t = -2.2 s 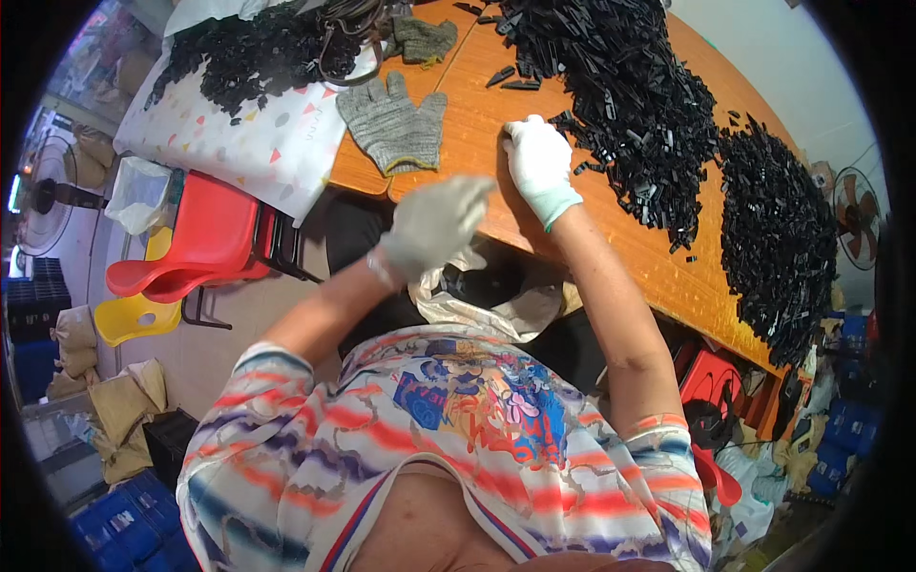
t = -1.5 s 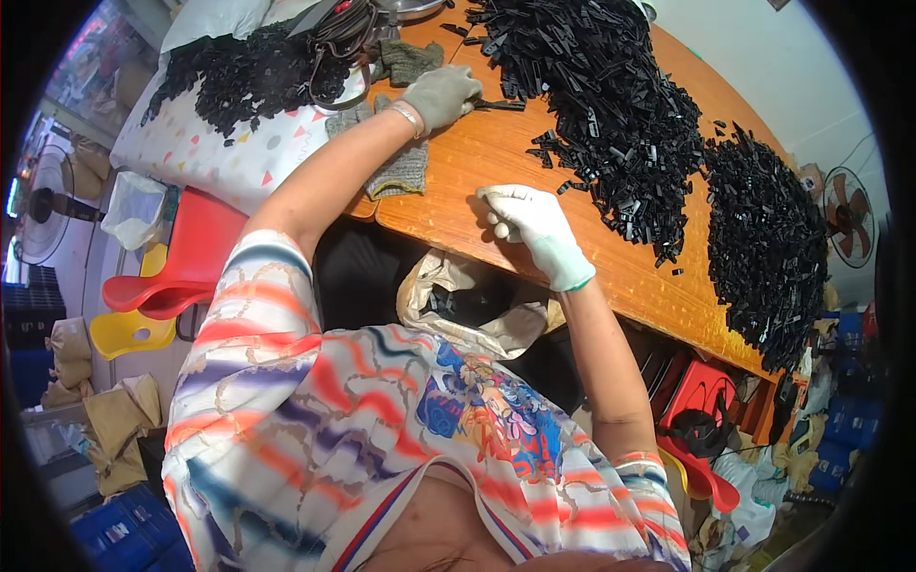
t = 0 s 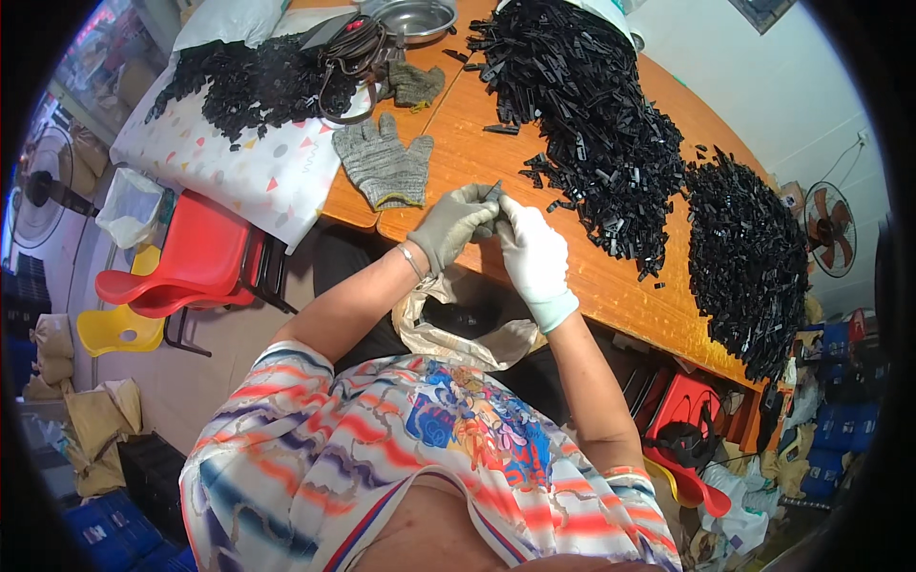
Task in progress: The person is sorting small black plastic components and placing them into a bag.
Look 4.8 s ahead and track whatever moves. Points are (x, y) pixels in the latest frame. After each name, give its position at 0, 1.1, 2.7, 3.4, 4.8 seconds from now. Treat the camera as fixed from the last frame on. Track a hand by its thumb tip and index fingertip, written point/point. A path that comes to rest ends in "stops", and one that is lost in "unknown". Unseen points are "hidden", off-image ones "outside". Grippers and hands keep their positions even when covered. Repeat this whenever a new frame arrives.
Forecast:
black plastic clip piece: (494, 192) (509, 195) (520, 234) hidden hidden
black plastic clip piece: (501, 129) (501, 129) (501, 129) (501, 129) (504, 169)
left hand: (495, 204)/(500, 196) (502, 194)/(508, 197) (509, 251)/(527, 247) (490, 162)/(490, 144) (505, 165)/(517, 173)
right hand: (503, 227)/(503, 200) (517, 193)/(516, 183) (517, 240)/(510, 258) (549, 196)/(558, 198) (544, 178)/(540, 166)

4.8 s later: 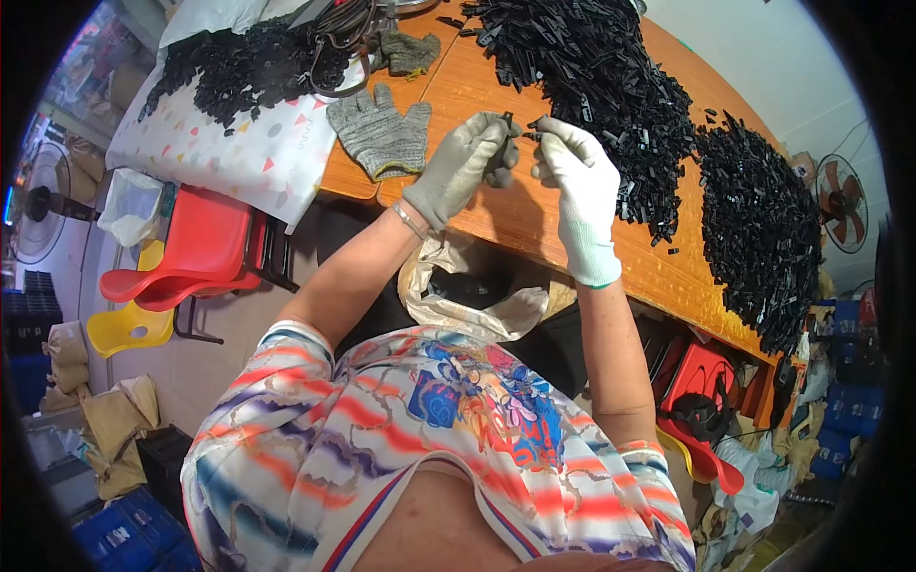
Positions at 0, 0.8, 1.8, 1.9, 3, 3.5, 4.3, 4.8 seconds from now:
black plastic clip piece: (504, 132) (516, 148) (509, 151) (510, 153) (513, 193) hidden hidden hidden
left hand: (506, 127)/(519, 135) (510, 140)/(519, 147) (500, 139)/(510, 161) (504, 138)/(513, 159) (498, 203)/(509, 196) (468, 244)/(474, 227) (481, 92)/(517, 82) (480, 132)/(491, 111)
right hand: (547, 139)/(543, 127) (528, 143)/(535, 129) (507, 155)/(516, 148) (509, 154)/(519, 148) (511, 196)/(511, 216) (575, 166)/(577, 169) (536, 192)/(540, 188) (534, 207)/(548, 208)

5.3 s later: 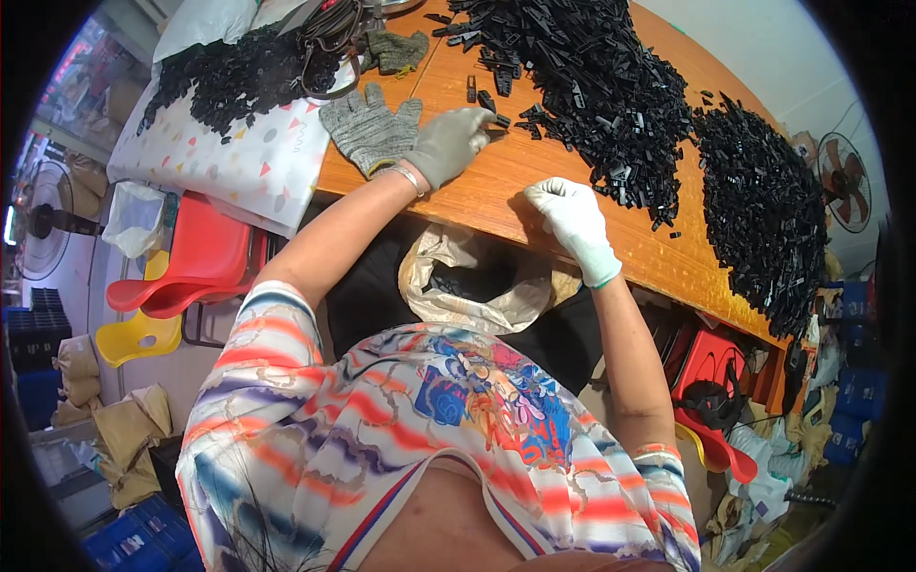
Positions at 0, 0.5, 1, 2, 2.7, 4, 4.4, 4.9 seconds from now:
black plastic clip piece: (495, 130) (511, 145) (514, 156) (524, 168) (519, 187) hidden hidden hidden
left hand: (483, 136)/(487, 118) (497, 152)/(518, 152) (504, 158)/(522, 163) (514, 163)/(522, 185) (520, 192)/(531, 187) (481, 273)/(483, 254) (494, 226)/(503, 210) (497, 123)/(499, 115)
right hand: (530, 194)/(530, 201) (533, 148)/(529, 138) (535, 150)/(533, 138) (521, 172)/(528, 168) (534, 189)/(520, 195) (544, 180)/(522, 188) (542, 181)/(524, 188) (531, 123)/(531, 122)

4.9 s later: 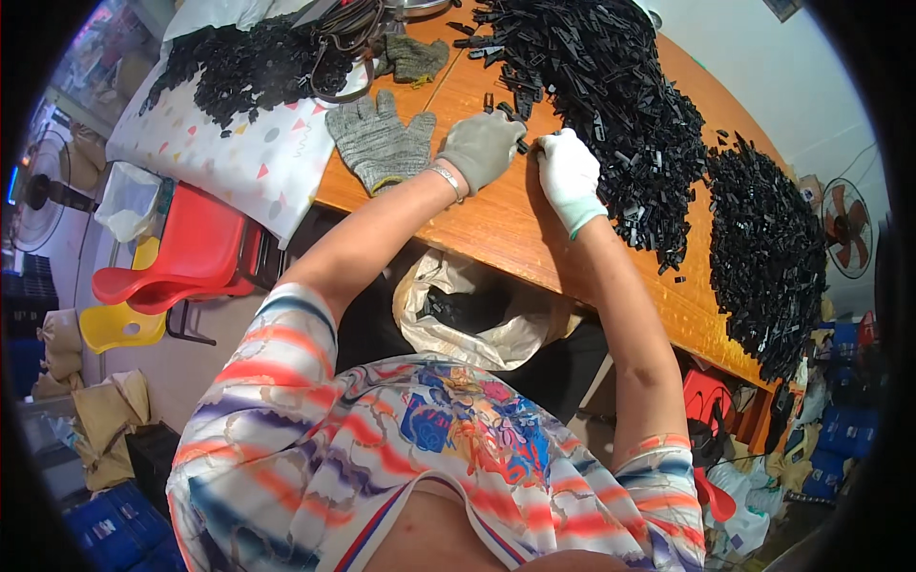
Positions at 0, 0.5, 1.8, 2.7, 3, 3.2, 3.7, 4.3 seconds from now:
black plastic clip piece: (520, 144) (500, 149) (526, 180) (520, 178) (522, 177) (529, 178) (541, 186) hidden
left hand: (509, 144)/(511, 136) (498, 161)/(492, 144) (519, 184)/(526, 190) (517, 176)/(520, 186) (514, 174)/(524, 192) (522, 171)/(530, 190) (527, 186)/(536, 182) (489, 293)/(499, 260)
right hand: (543, 148)/(543, 146) (546, 156)/(551, 160) (538, 180)/(537, 169) (522, 179)/(528, 177) (523, 179)/(529, 175) (531, 178)/(536, 175) (563, 177)/(546, 185) (553, 162)/(565, 177)

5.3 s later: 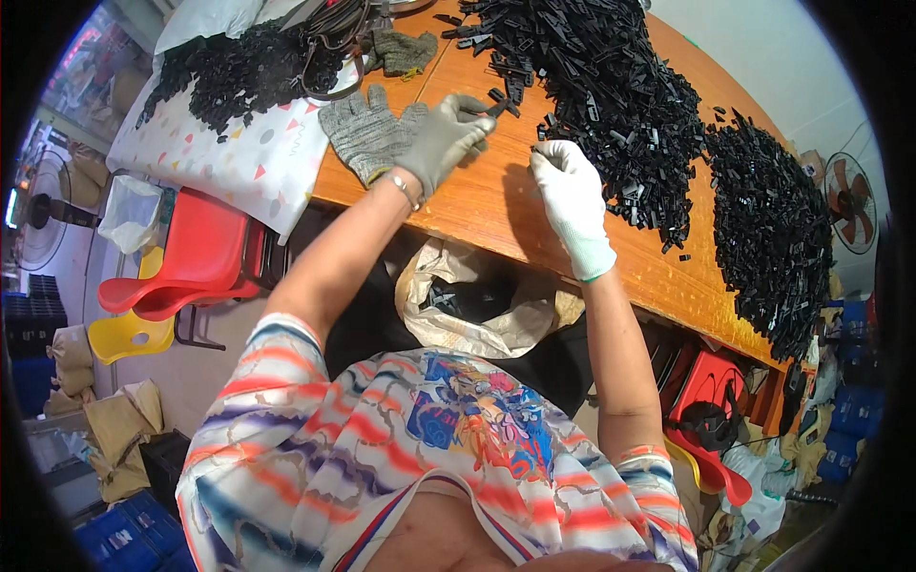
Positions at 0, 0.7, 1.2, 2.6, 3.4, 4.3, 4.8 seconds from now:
black plastic clip piece: (495, 109) (507, 147) (507, 151) hidden hidden hidden hidden
black plastic clip piece: (507, 103) (507, 103) (507, 103) (507, 103) (510, 108) (507, 135) (516, 139)
left hand: (492, 119)/(486, 111) (499, 154)/(511, 158) (501, 157)/(510, 165) (510, 216)/(520, 203) (501, 101)/(505, 93) (508, 145)/(520, 142) (510, 144)/(518, 151)
right hand: (537, 156)/(539, 154) (527, 144)/(526, 135) (518, 154)/(522, 142) (519, 200)/(516, 225) (547, 124)/(541, 118) (536, 134)/(533, 126) (532, 136)/(532, 128)

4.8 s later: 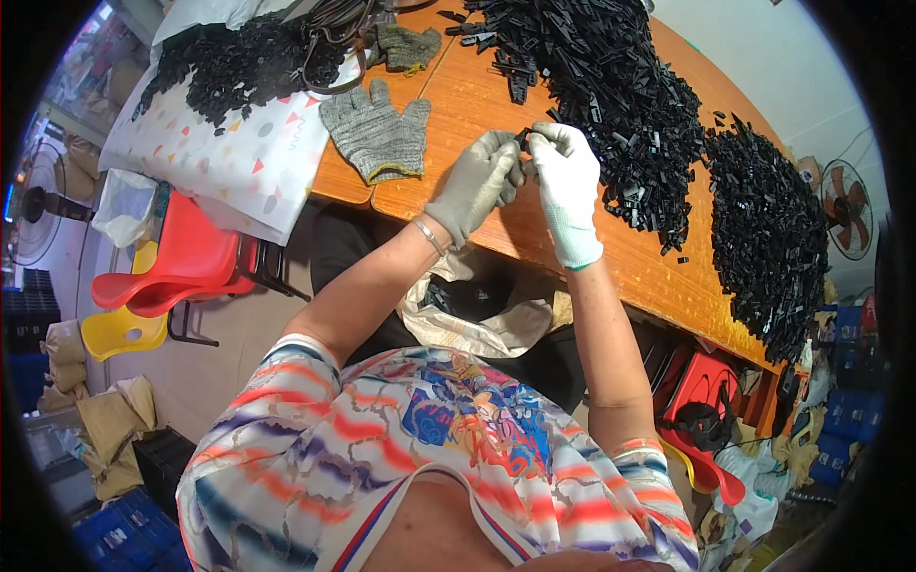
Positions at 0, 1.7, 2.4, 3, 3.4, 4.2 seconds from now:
black plastic clip piece: (521, 139) (545, 180) hidden hidden hidden hidden
left hand: (514, 144)/(522, 151) (534, 182)/(538, 165) (477, 209)/(490, 188) (503, 81)/(500, 72) (495, 130)/(500, 121) (510, 157)/(511, 150)
right hand: (537, 136)/(536, 129) (555, 180)/(532, 183) (569, 151)/(569, 149) (548, 147)/(555, 141) (545, 153)/(550, 149) (526, 149)/(518, 154)

